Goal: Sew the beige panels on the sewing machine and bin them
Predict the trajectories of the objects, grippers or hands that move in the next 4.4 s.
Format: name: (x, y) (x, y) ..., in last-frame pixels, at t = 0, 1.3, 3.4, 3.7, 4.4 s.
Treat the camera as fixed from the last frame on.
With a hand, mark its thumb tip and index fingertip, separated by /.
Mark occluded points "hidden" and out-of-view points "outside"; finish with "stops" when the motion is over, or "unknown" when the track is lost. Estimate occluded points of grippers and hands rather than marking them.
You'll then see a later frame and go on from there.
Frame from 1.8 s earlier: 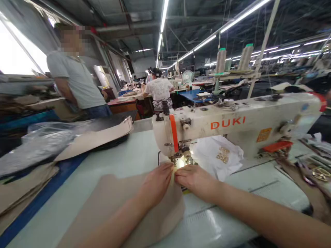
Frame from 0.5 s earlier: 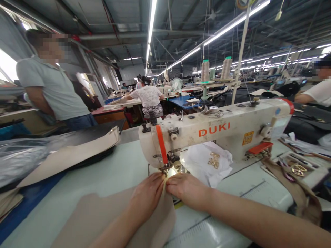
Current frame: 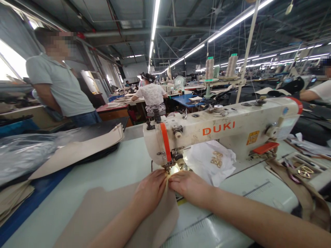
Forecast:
beige fabric panel: (116, 219) outside hidden hidden hidden
left hand: (166, 180)/(170, 177) outside outside/(48, 224) outside outside/(127, 219)
right hand: (172, 191)/(172, 191) (166, 216)/(158, 215) (168, 208)/(167, 211) (169, 209)/(168, 210) outside/(152, 237)

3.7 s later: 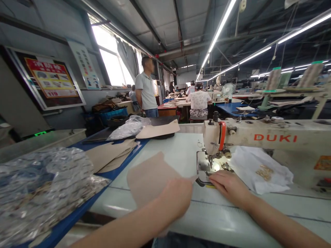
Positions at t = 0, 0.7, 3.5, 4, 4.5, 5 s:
beige fabric panel: (154, 183) (165, 196) (166, 189) (180, 181) (177, 169) (177, 171)
left hand: (183, 194)/(186, 194) (183, 190)/(182, 175) unknown
right hand: (212, 181)/(209, 183) (206, 203)/(197, 190) (194, 232)/(183, 197) (238, 193)/(229, 180) (256, 166)/(258, 164) (252, 161)/(251, 163)

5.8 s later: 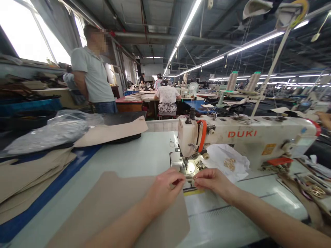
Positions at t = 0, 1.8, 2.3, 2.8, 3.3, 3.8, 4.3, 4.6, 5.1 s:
small gold metal ring: (192, 179) (185, 174) (185, 175) (186, 178) (185, 176) (185, 177) (182, 175) stops
small beige fabric tab: (185, 179) hidden (184, 177) (184, 179) (183, 177) (183, 178) (181, 176) (181, 176) (178, 176)
right hand: (194, 181)/(193, 181) (188, 178)/(182, 173) (188, 179)/(186, 179) (189, 179)/(189, 179) (187, 177)/(188, 180) (188, 180)/(187, 181) (186, 176)/(181, 182) (185, 178)/(184, 178) (181, 175)/(182, 174)

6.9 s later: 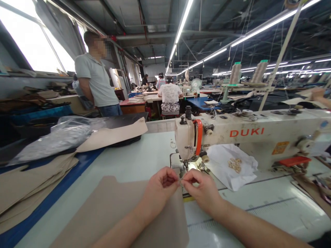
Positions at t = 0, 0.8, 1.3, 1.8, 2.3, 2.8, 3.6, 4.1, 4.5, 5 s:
beige fabric panel: (124, 212) (124, 212) (124, 212) (120, 231) (121, 238) (125, 232) (126, 226) (126, 221) stops
small gold metal ring: (181, 180) (182, 181) (182, 182) (180, 179) (179, 181) (182, 178) (185, 186) hidden hidden hidden
left hand: (180, 182)/(175, 181) (180, 183)/(181, 186) (177, 185)/(180, 186) (172, 189)/(177, 183) (174, 187)/(178, 188) (177, 184)/(179, 191) (178, 185)/(180, 191) (179, 185)/(180, 191) stops
right hand: (184, 182)/(185, 186) (182, 183)/(182, 183) (186, 183)/(182, 187) (185, 182)/(184, 186) (182, 184)/(183, 188) (183, 184)/(182, 187) (184, 210)/(187, 206) (184, 208)/(185, 209) stops

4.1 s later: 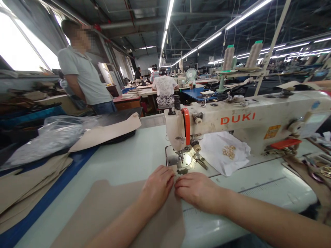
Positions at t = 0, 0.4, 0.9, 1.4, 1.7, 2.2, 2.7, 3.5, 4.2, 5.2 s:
beige fabric panel: (122, 214) (123, 213) (124, 214) (122, 214) (122, 217) (124, 213) (137, 192) (140, 189) (138, 196) (138, 192)
left hand: (173, 175)/(175, 182) (174, 174)/(175, 181) (175, 175)/(176, 181) (175, 175)/(176, 181) (173, 176)/(178, 178) (175, 175)/(180, 177) (181, 164)/(184, 165) (180, 161)/(184, 162) (179, 165)/(182, 163) (179, 163)/(182, 164)
right hand: (178, 197)/(180, 197) (178, 197)/(179, 198) (178, 197)/(179, 198) (178, 196)/(178, 197) (178, 190)/(177, 188) (180, 186)/(180, 186) (185, 173)/(185, 174) (185, 171)/(183, 170) (185, 178)/(184, 178) (185, 175)/(184, 176)

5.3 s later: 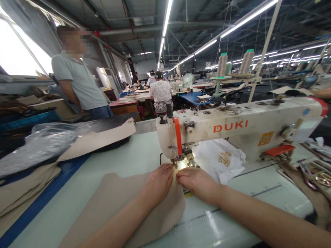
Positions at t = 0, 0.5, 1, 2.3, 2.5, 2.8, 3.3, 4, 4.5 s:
beige fabric panel: (127, 208) (112, 231) outside hidden hidden hidden hidden hidden hidden
beige fabric panel: (21, 186) (21, 186) (21, 186) hidden hidden hidden outside (92, 243) outside
left hand: (173, 173)/(177, 173) (166, 186)/(172, 182) outside/(145, 246) (58, 166)/(50, 160) unknown
right hand: (179, 186)/(179, 187) (174, 201)/(174, 204) (175, 205)/(172, 206) (178, 199)/(174, 204) (178, 198)/(175, 202) (179, 197)/(176, 201) (180, 196)/(178, 202) (164, 225)/(157, 224) (156, 231)/(152, 229)

